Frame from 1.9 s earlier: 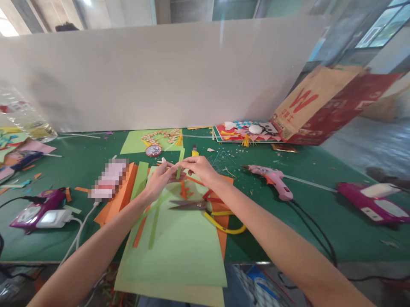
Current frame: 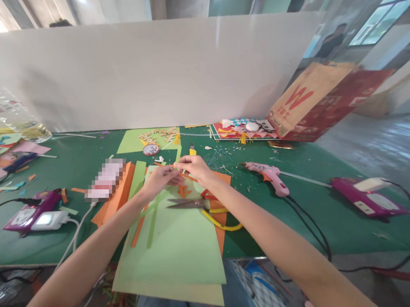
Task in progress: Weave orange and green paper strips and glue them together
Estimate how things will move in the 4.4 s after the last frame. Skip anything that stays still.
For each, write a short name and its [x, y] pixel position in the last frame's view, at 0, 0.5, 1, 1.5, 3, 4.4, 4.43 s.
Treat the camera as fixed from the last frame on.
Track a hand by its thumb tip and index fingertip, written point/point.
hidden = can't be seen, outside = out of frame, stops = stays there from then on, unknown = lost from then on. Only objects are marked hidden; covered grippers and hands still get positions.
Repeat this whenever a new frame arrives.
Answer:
right hand: [174, 165]/[178, 166] [173, 165]/[178, 166] [174, 165]/[178, 166] [174, 163]/[178, 166] [185, 150]/[187, 154] [172, 164]/[182, 169] [172, 164]/[182, 169]

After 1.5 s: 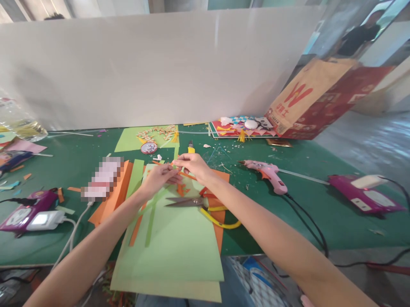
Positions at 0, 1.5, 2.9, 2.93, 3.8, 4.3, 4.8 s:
light green paper strip: [176, 159] [179, 166] [179, 161] [179, 161] [179, 160] [180, 165] [180, 167]
right hand: [172, 162]/[176, 164] [183, 149]/[185, 152] [170, 163]/[180, 167] [170, 162]/[180, 167] [172, 160]/[177, 167] [181, 148]/[181, 153] [183, 146]/[182, 152]

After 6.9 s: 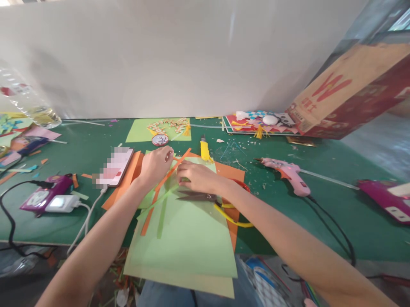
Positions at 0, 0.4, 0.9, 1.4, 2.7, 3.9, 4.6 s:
light green paper strip: [165, 195] [186, 141] [176, 148] [171, 154] [182, 158] [180, 144] [185, 153]
left hand: [171, 153]/[173, 155] [178, 150]/[178, 147] [183, 150]/[180, 155] [172, 141]/[173, 146] [181, 149]/[182, 151] [169, 141]/[162, 143] [183, 155]/[178, 150]
right hand: [180, 181]/[180, 185] [188, 149]/[191, 152] [178, 165]/[183, 162] [180, 161]/[176, 160] [188, 148]/[186, 154] [193, 145]/[194, 144] [190, 147]/[190, 150]

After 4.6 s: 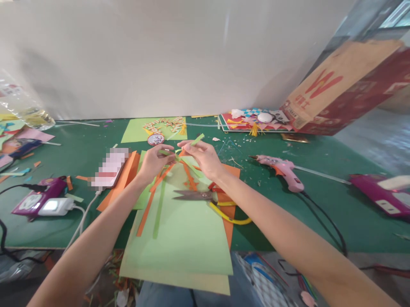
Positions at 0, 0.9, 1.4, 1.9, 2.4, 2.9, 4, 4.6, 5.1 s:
left hand: [178, 155]/[173, 150] [177, 156]/[179, 143] [177, 156]/[181, 147] [177, 150]/[179, 146] [178, 151]/[180, 146] [176, 151]/[176, 148] [174, 146]/[173, 153] [176, 150]/[175, 155] [176, 150]/[175, 155]
right hand: [184, 147]/[184, 150] [173, 154]/[179, 165] [174, 154]/[180, 166] [175, 154]/[183, 159] [172, 158]/[177, 151] [175, 157]/[177, 154] [177, 155]/[179, 153] [174, 154]/[181, 163] [173, 155]/[181, 164]

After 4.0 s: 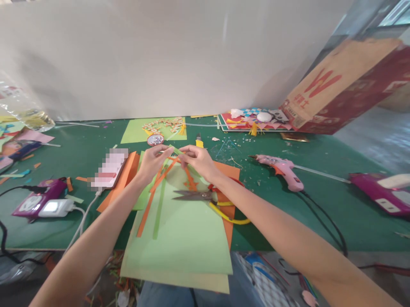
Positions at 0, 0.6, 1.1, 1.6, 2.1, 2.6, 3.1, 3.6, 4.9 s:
left hand: [173, 146]/[172, 153] [175, 150]/[174, 155] [175, 150]/[174, 155] [175, 150]/[175, 156] [175, 150]/[175, 156] [175, 150]/[176, 156] [175, 151]/[175, 155] [174, 150]/[174, 154] [161, 142]/[161, 150]
right hand: [176, 155]/[179, 154] [173, 154]/[180, 164] [172, 156]/[181, 165] [172, 156]/[181, 165] [172, 157]/[181, 165] [172, 157]/[181, 165] [172, 158]/[181, 165] [173, 157]/[179, 166] [175, 152]/[177, 162]

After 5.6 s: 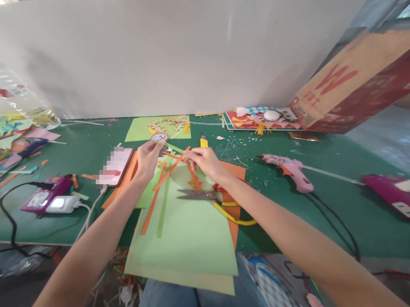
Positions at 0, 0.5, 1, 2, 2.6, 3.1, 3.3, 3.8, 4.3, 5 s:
light green paper strip: [175, 148] [175, 148] [175, 148] [179, 156] [189, 144] [188, 145] [183, 158] [184, 158] [184, 158] [193, 156]
orange paper strip: [171, 170] [171, 170] [171, 170] [171, 170] [171, 170] [170, 175] [169, 184] [169, 184] [169, 184] [171, 179]
orange paper strip: [153, 203] [153, 203] [153, 203] [153, 203] [153, 203] [153, 203] [153, 203] [153, 203] [153, 203] [162, 201]
left hand: [166, 141]/[165, 147] [165, 140]/[164, 146] [163, 139]/[163, 145] [162, 157]/[165, 151] [177, 165]/[179, 158] [180, 159]/[178, 154] [179, 158]/[177, 161] [166, 161]/[165, 166] [166, 166]/[169, 163] [174, 157]/[178, 157]
right hand: [182, 150]/[186, 163] [184, 152]/[185, 164] [187, 152]/[187, 163] [191, 169]/[195, 176] [196, 153]/[196, 160] [194, 154]/[196, 163] [190, 169]/[195, 176] [181, 164]/[189, 172] [182, 163]/[190, 171] [175, 171]/[177, 175]

